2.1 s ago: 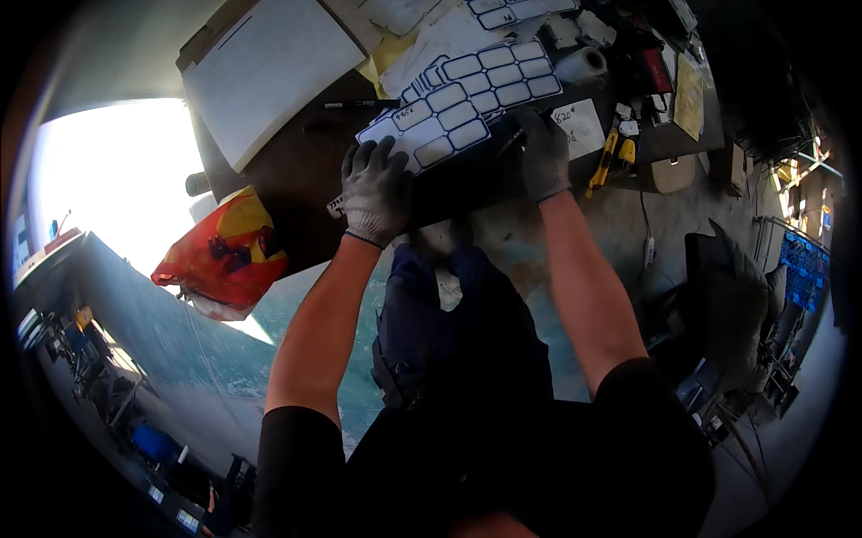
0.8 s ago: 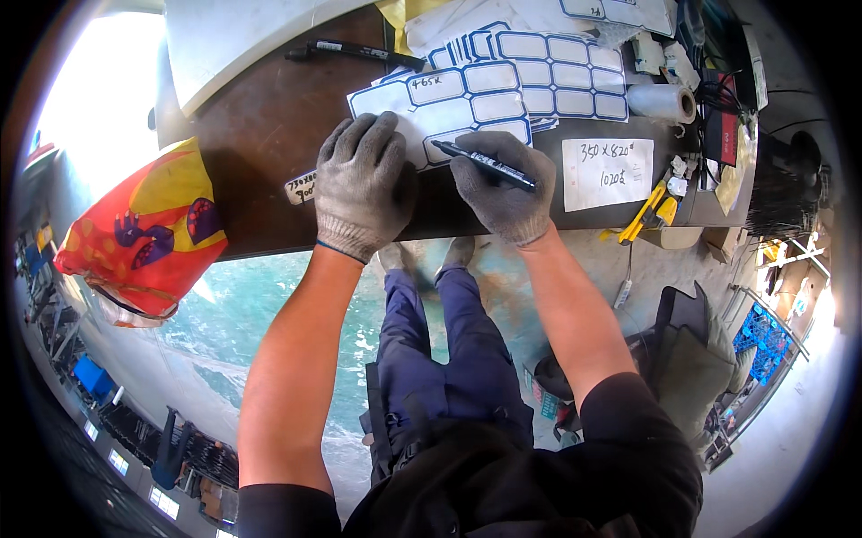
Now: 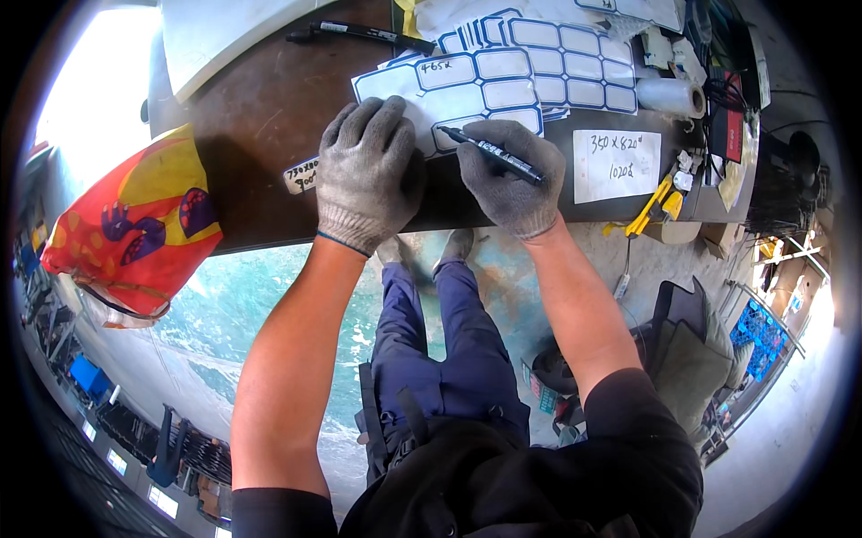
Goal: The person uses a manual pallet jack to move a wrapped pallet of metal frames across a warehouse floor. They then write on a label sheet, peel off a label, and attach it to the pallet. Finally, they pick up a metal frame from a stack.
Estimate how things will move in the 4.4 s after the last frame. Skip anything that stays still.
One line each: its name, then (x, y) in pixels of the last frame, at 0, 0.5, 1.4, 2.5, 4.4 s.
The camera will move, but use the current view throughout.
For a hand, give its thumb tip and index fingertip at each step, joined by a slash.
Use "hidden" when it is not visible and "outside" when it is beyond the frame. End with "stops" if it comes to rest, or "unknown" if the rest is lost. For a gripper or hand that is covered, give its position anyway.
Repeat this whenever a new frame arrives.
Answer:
black marker pen: (493, 155) (497, 155) (497, 156) (511, 152) (522, 151)
right hand: (467, 146)/(471, 129) (470, 146)/(475, 133) (473, 145)/(478, 134) (483, 140)/(491, 131) (487, 135)/(502, 130)

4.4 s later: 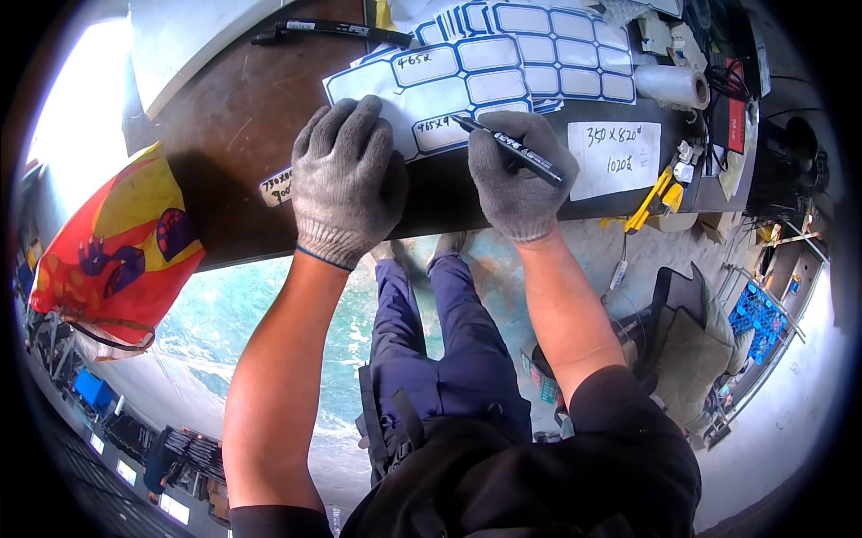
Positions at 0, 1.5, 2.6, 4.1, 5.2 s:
black marker pen: (512, 148) (506, 168) (501, 177) (512, 167) (473, 56)
right hand: (473, 133)/(489, 126) (473, 154)/(484, 146) (472, 160)/(477, 150) (481, 147)/(493, 141) (440, 43)/(439, 17)

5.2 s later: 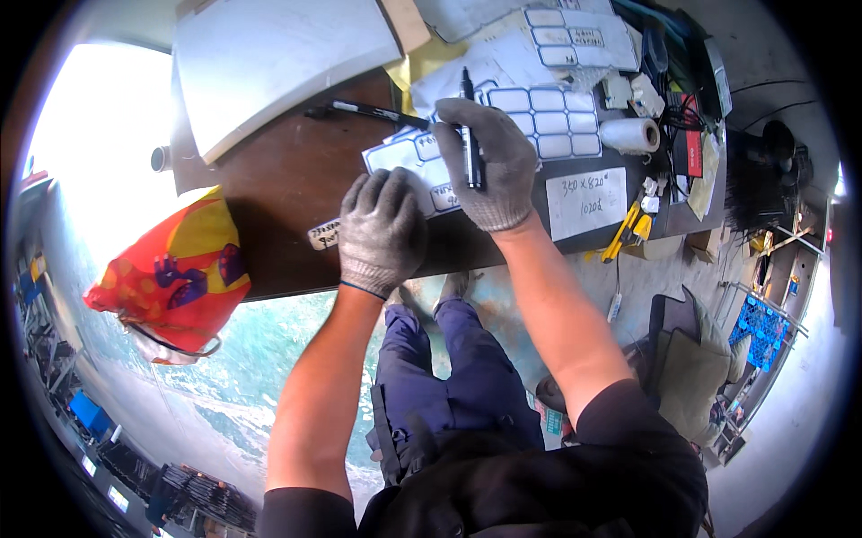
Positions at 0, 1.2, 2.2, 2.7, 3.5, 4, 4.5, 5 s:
black marker pen: (470, 130) (501, 178) (482, 203) (461, 160) (474, 82) stops
blue-bordered label sheet: (420, 164) (420, 164) (420, 164) (420, 164) (424, 184) (459, 250) (350, 258) (280, 261)
handwritten 465x930 sticker label: (446, 196) hidden hidden hidden (453, 205) (520, 278) (397, 257) (343, 272)
left hand: (413, 215)/(410, 193) (400, 204)/(423, 191) (353, 248)/(392, 261) (392, 225)/(406, 230) (336, 268)/(337, 259) (374, 258)/(349, 223) (309, 271)/(314, 213) (274, 274)/(275, 218)
right hand: (448, 131)/(448, 114) (460, 209)/(456, 146) (507, 242)/(446, 244) (462, 145)/(427, 190) (465, 154)/(484, 140) (481, 226)/(433, 166) (398, 183)/(385, 130) (366, 276)/(375, 208)

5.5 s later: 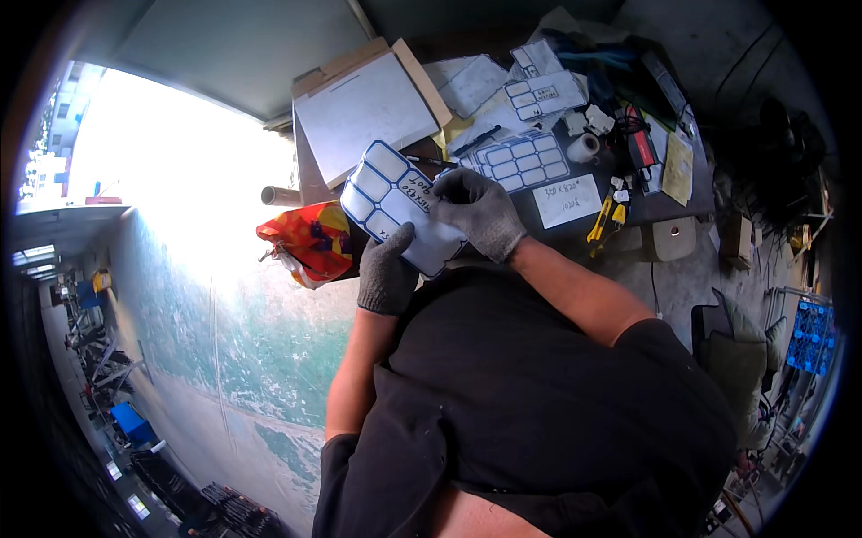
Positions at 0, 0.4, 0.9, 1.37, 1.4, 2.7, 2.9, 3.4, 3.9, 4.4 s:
blue-bordered label sheet: (401, 208) (391, 205) (392, 205) (386, 208) (386, 208) (399, 210) (410, 200) (420, 182) stops
handwritten 465x930 sticker label: (418, 190) (415, 191) (417, 197) (414, 202) (414, 201) (436, 205) (448, 192) (486, 172) (460, 203) (408, 278)
left hand: (405, 224)/(405, 205) (408, 223)/(406, 209) (405, 224)/(403, 210) (405, 226)/(404, 209) (405, 227)/(404, 210) (413, 229)/(413, 212) (418, 225)/(417, 208) (408, 198)/(395, 194) (463, 229)/(450, 209) (408, 289)/(414, 280)
right hand: (433, 208)/(435, 196) (434, 225)/(436, 198) (437, 209)/(433, 192) (428, 225)/(427, 207) (426, 226)/(427, 209) (441, 215)/(443, 213) (454, 204)/(458, 203) (502, 177)/(507, 184) (467, 205)/(471, 209) (431, 276)/(429, 267)

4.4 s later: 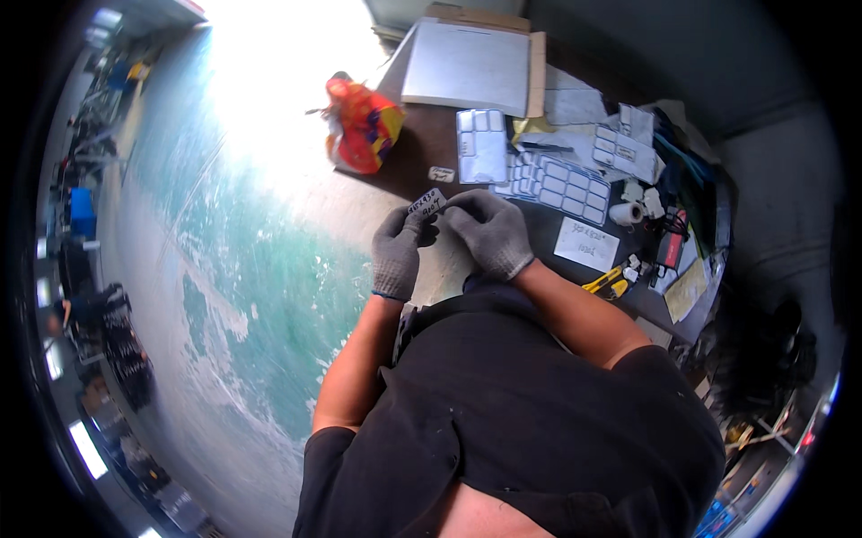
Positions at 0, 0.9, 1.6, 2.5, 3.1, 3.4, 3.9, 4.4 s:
handwritten 465x930 sticker label: (426, 204) (257, 345) (195, 397) (181, 448) (191, 464) (198, 476) (202, 513) (212, 521)
left hand: (418, 215)/(428, 212) (248, 357)/(260, 350) (285, 425)/(289, 423) (244, 461)/(251, 460) (231, 488)/(234, 487) (235, 491)/(238, 490) (242, 508)/(244, 506) (248, 532)/(251, 531)
right hand: (450, 212)/(451, 206) (259, 342)/(265, 341) (190, 390)/(195, 389) (176, 444)/(178, 442) (190, 461)/(189, 461) (195, 473)/(195, 473) (197, 510)/(198, 510) (210, 520)/(211, 520)

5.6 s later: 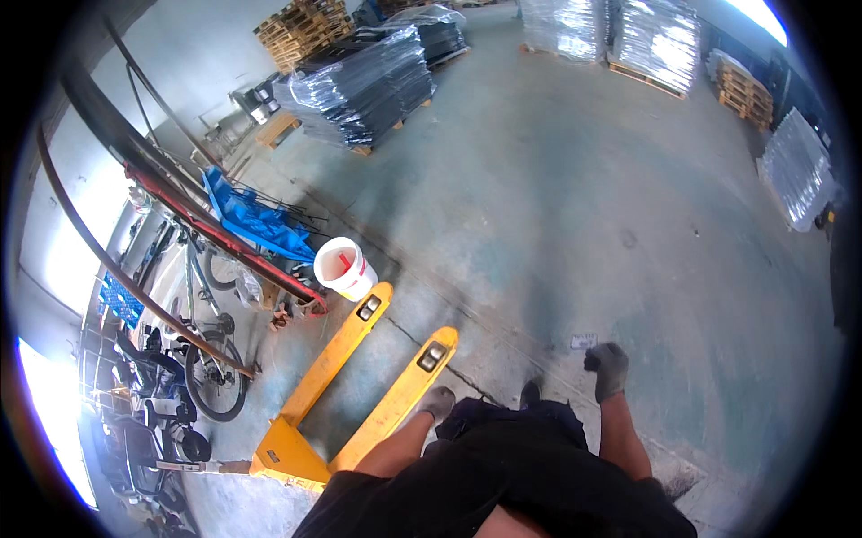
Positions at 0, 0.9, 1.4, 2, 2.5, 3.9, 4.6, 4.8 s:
handwritten 465x930 sticker label: (583, 342) (491, 120) (410, 81) (365, 76) (360, 85) (363, 87) hidden hidden
left hand: (452, 392)/(451, 392) (425, 192)/(428, 196) (411, 192)/(411, 199) (351, 145)/(353, 146) (369, 140)/(370, 144) (391, 122)/(393, 127) (478, 135)/(480, 142) (481, 138)/(484, 145)
right hand: (597, 349)/(594, 351) (502, 124)/(500, 127) (416, 78)/(416, 80) (370, 71)/(370, 73) (363, 80)/(366, 83) (382, 107)/(383, 108) (398, 139)/(398, 142) (412, 151)/(411, 156)

